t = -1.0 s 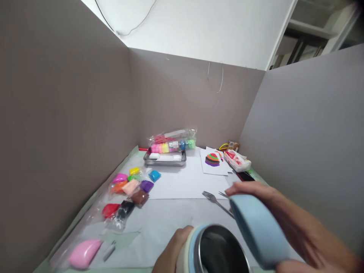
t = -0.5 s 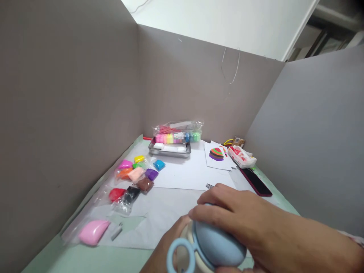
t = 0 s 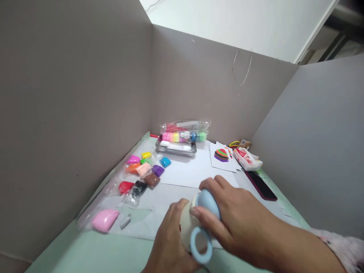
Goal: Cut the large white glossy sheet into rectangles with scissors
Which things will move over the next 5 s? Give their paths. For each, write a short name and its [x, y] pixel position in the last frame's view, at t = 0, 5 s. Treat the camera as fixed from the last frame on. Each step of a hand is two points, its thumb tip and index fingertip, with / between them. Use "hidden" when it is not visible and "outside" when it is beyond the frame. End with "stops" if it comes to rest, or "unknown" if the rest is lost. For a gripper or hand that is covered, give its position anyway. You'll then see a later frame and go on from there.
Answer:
cream patterned bottle: [189, 225] [158, 131]
light blue bottle lid: [208, 209] [158, 118]
left hand: [202, 236]/[191, 200] [209, 162]/[211, 164]
right hand: [197, 212]/[201, 198] [206, 248]/[202, 236]

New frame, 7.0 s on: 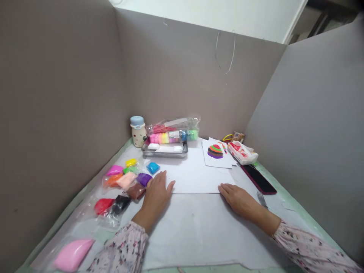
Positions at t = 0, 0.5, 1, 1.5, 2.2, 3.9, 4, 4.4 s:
large white glossy sheet: [191, 174] [185, 173] [187, 169] [186, 168] [189, 171] [189, 166] [189, 166] [190, 172]
left hand: [173, 181]/[169, 173] [156, 171]/[148, 165] [188, 190]/[190, 187] [188, 186]/[189, 184] [185, 182]/[187, 183] [181, 183]/[191, 180] [180, 182]/[191, 180] [178, 157]/[180, 150]

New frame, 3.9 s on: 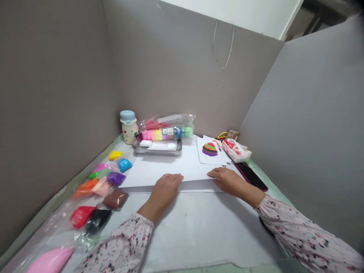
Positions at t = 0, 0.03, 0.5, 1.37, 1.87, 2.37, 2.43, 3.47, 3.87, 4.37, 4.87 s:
large white glossy sheet: [182, 165] [182, 165] [183, 171] [185, 175] [212, 157] [246, 135] [238, 143] [213, 216] [229, 216] [189, 222] [187, 220]
left hand: [173, 183]/[184, 179] [172, 182]/[183, 179] [171, 156]/[173, 149] [176, 153]/[176, 143] [179, 182]/[184, 182] [167, 170]/[174, 170] [163, 167]/[175, 166] [172, 221]/[174, 213] [196, 184]/[196, 183] [159, 190]/[167, 193] [159, 198]/[161, 194]
right hand: [216, 178]/[210, 177] [217, 178]/[209, 177] [215, 182]/[202, 176] [233, 189]/[215, 183] unknown

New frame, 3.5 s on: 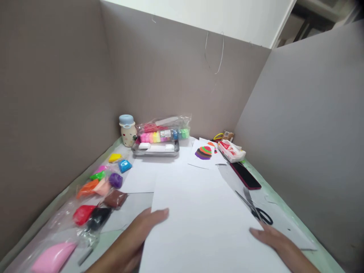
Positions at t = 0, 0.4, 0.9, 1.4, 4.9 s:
large white glossy sheet: [205, 212] [220, 212] [184, 220] [183, 218] [184, 204]
thin teal and white pen: hidden hidden hidden [275, 226] [228, 180]
left hand: [167, 217]/[170, 211] [189, 183]/[190, 183] [156, 190]/[163, 193] [155, 197]/[158, 194] [155, 196]/[160, 195]

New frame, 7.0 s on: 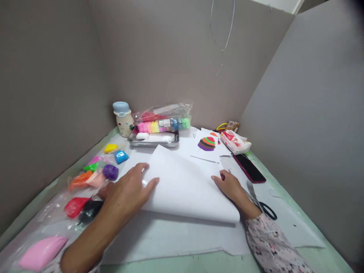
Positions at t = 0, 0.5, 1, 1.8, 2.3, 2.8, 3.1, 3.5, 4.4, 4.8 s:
large white glossy sheet: [183, 190] [177, 199] [182, 197] [182, 204] [184, 207] [184, 208] [184, 208] [184, 211] [185, 214] [186, 217]
left hand: [156, 178]/[147, 171] [148, 201]/[136, 206] [148, 196]/[136, 200] [159, 175]/[148, 171] [158, 180]/[150, 175] [164, 184]/[155, 178] [164, 186]/[157, 180] [168, 186]/[158, 178] [170, 192]/[162, 179] [171, 198]/[166, 180]
right hand: [214, 176]/[219, 181] [211, 177]/[214, 183] [211, 181]/[219, 185] [211, 186]/[218, 186] [215, 180]/[221, 188] [214, 183]/[218, 184] [212, 180]/[217, 182] [211, 180]/[215, 175] [207, 180]/[212, 175] [210, 184]/[219, 183]

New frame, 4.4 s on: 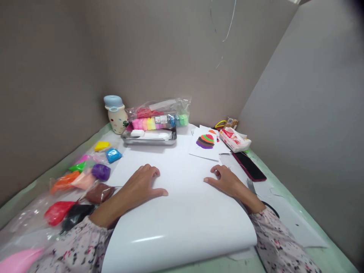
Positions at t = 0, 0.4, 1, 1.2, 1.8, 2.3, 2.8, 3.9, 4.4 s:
large white glossy sheet: [183, 216] [185, 219] [188, 212] [190, 210] [190, 207] [187, 206] [182, 205] stops
left hand: [167, 192]/[158, 179] [168, 199]/[162, 180] [164, 182]/[154, 166] [160, 171]/[151, 161] [159, 171]/[155, 165] [158, 170]/[154, 166] [154, 166]/[150, 165] stops
right hand: [206, 179]/[212, 174] [209, 183]/[219, 182] [218, 177]/[215, 167] [220, 170]/[218, 162] [222, 168]/[222, 167] [220, 168]/[220, 171] [217, 169]/[222, 175] [216, 168]/[218, 173] [216, 169]/[216, 172]

